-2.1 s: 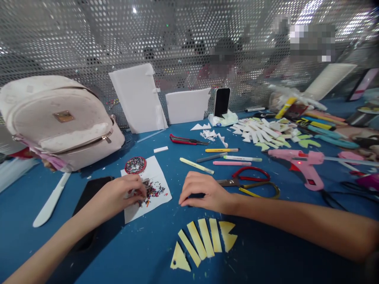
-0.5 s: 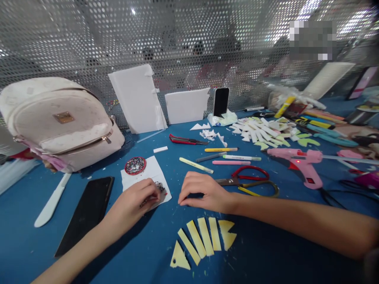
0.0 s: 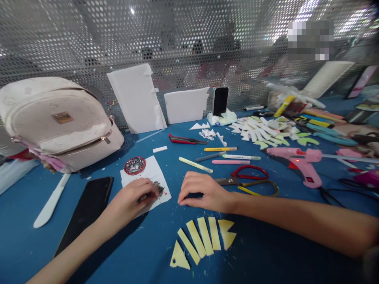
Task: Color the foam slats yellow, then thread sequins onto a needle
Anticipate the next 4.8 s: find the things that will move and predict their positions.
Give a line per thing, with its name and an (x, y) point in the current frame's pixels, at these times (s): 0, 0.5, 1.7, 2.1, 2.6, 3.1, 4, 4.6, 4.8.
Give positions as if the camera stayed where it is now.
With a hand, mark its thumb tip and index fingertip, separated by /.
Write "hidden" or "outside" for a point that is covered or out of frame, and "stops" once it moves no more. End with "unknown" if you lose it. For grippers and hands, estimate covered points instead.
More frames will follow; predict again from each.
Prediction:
left hand: (153, 194)/(159, 198) (158, 199)/(161, 205) (171, 207)/(171, 209) (167, 204)/(167, 200) (167, 205)/(169, 200) (166, 204)/(168, 200) (166, 204)/(169, 200) (168, 209)/(172, 206) (162, 202)/(166, 199)
right hand: (180, 205)/(179, 205) (180, 205)/(179, 205) (182, 199)/(184, 201) (185, 199)/(189, 204) (184, 201)/(189, 205) (184, 200)/(189, 204) (184, 201)/(188, 205) (181, 208)/(186, 210) (182, 208)/(185, 209)

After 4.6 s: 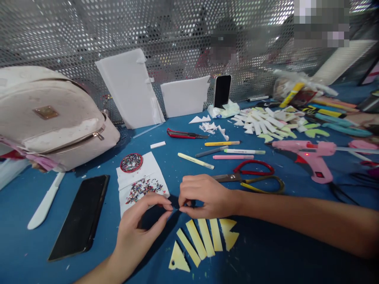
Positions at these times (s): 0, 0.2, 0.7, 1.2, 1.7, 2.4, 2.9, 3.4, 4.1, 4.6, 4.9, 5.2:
thin needle with thread: (176, 209) (177, 209) (179, 209) (178, 209) (178, 209) (178, 193) (181, 184) (177, 203) (178, 203) (177, 203) (177, 206) (178, 212)
tiny sequin: hidden hidden hidden hidden hidden hidden (171, 196) (169, 203) (170, 204) (171, 205) (173, 207) (177, 212)
left hand: (166, 210)/(169, 207) (159, 202)/(163, 200) (140, 198)/(149, 195) (141, 231)/(139, 236) (142, 222)/(142, 231) (151, 222)/(153, 231) (168, 194)/(164, 190) (165, 198)/(158, 182) (166, 199)/(159, 183) (167, 199)/(162, 184) (169, 204)/(168, 194) (175, 207)/(172, 210)
right hand: (180, 208)/(185, 210) (180, 208)/(184, 210) (180, 207)/(185, 210) (180, 208)/(185, 210) (180, 208)/(184, 210) (181, 193)/(185, 195) (184, 183)/(188, 187) (183, 202)/(188, 206) (183, 201)/(188, 204) (182, 202)/(188, 205) (181, 205)/(185, 207) (179, 214)/(178, 208)

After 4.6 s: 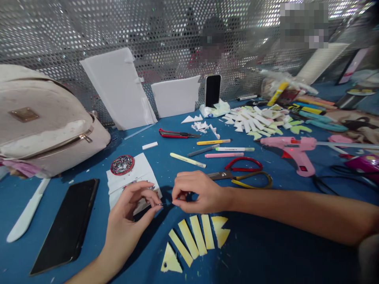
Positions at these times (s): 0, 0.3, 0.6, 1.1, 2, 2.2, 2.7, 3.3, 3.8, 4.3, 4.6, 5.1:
thin needle with thread: (168, 204) (168, 207) (169, 213) (172, 190) (168, 206) (168, 206) (169, 195) (168, 196) (168, 196) (168, 192) (170, 191) (169, 199)
tiny sequin: (162, 206) (165, 208) (169, 213) hidden hidden hidden hidden hidden hidden hidden hidden hidden
left hand: (159, 200)/(152, 185) (160, 204)/(159, 195) (166, 208)/(163, 211) (176, 237)/(178, 239) (160, 202)/(158, 210) (158, 199)/(156, 205) (156, 188)/(156, 191) (153, 189)/(154, 195) (147, 178)/(144, 183) (149, 183)/(146, 182) (153, 193)/(154, 191) (154, 198)/(156, 197)
right hand: (173, 202)/(179, 205) (172, 206)/(177, 207) (170, 215)/(169, 209) (174, 189)/(175, 190) (169, 207)/(169, 201) (169, 206)/(170, 204) (169, 194)/(171, 195) (170, 195)/(171, 196) (170, 195)/(171, 196) (171, 190)/(172, 192) (175, 191)/(178, 194) (174, 200)/(179, 201)

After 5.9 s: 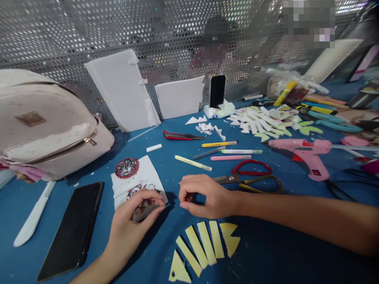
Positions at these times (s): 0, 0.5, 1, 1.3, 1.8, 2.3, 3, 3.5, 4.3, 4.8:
left hand: (160, 204)/(161, 202) (161, 203)/(162, 201) (161, 203)/(163, 202) (162, 205)/(164, 204) (163, 209)/(166, 208) (162, 209)/(165, 206) (161, 213)/(164, 206) stops

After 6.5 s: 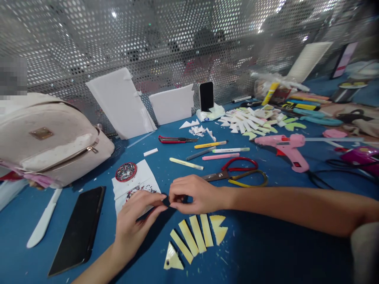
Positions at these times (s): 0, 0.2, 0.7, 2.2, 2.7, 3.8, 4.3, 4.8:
thin needle with thread: (169, 205) (168, 189) (171, 192) (164, 204) (162, 200) (171, 202) stops
tiny sequin: hidden hidden hidden hidden (137, 213) (163, 204) stops
left hand: (163, 204)/(166, 198) (158, 196)/(163, 187) (168, 167)/(175, 158) (137, 219)/(136, 224) (133, 212)/(133, 217) (158, 203)/(155, 192) stops
right hand: (172, 205)/(175, 207) (173, 191)/(169, 191) (173, 191)/(174, 193) (169, 201)/(166, 202) (167, 197)/(164, 200) (179, 202)/(186, 207) stops

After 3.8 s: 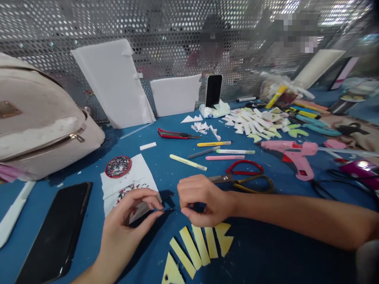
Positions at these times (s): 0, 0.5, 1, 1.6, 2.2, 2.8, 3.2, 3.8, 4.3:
thin needle with thread: (175, 209) (173, 210) (173, 210) (172, 215) (171, 214) (173, 227) (173, 209) (175, 193) (171, 224)
left hand: (158, 209)/(155, 196) (158, 209)/(155, 196) (158, 209)/(155, 196) (158, 210)/(155, 198) (159, 212)/(157, 203) (173, 224)/(170, 230) (175, 246)/(182, 248) (173, 259)/(188, 264) (168, 223)/(171, 231)
right hand: (183, 209)/(193, 215) (182, 208)/(193, 215) (183, 209)/(192, 215) (181, 215)/(193, 220) (180, 213)/(190, 217) (173, 229)/(172, 223) (175, 210)/(175, 211) (177, 190)/(175, 191) (173, 228)/(172, 220)

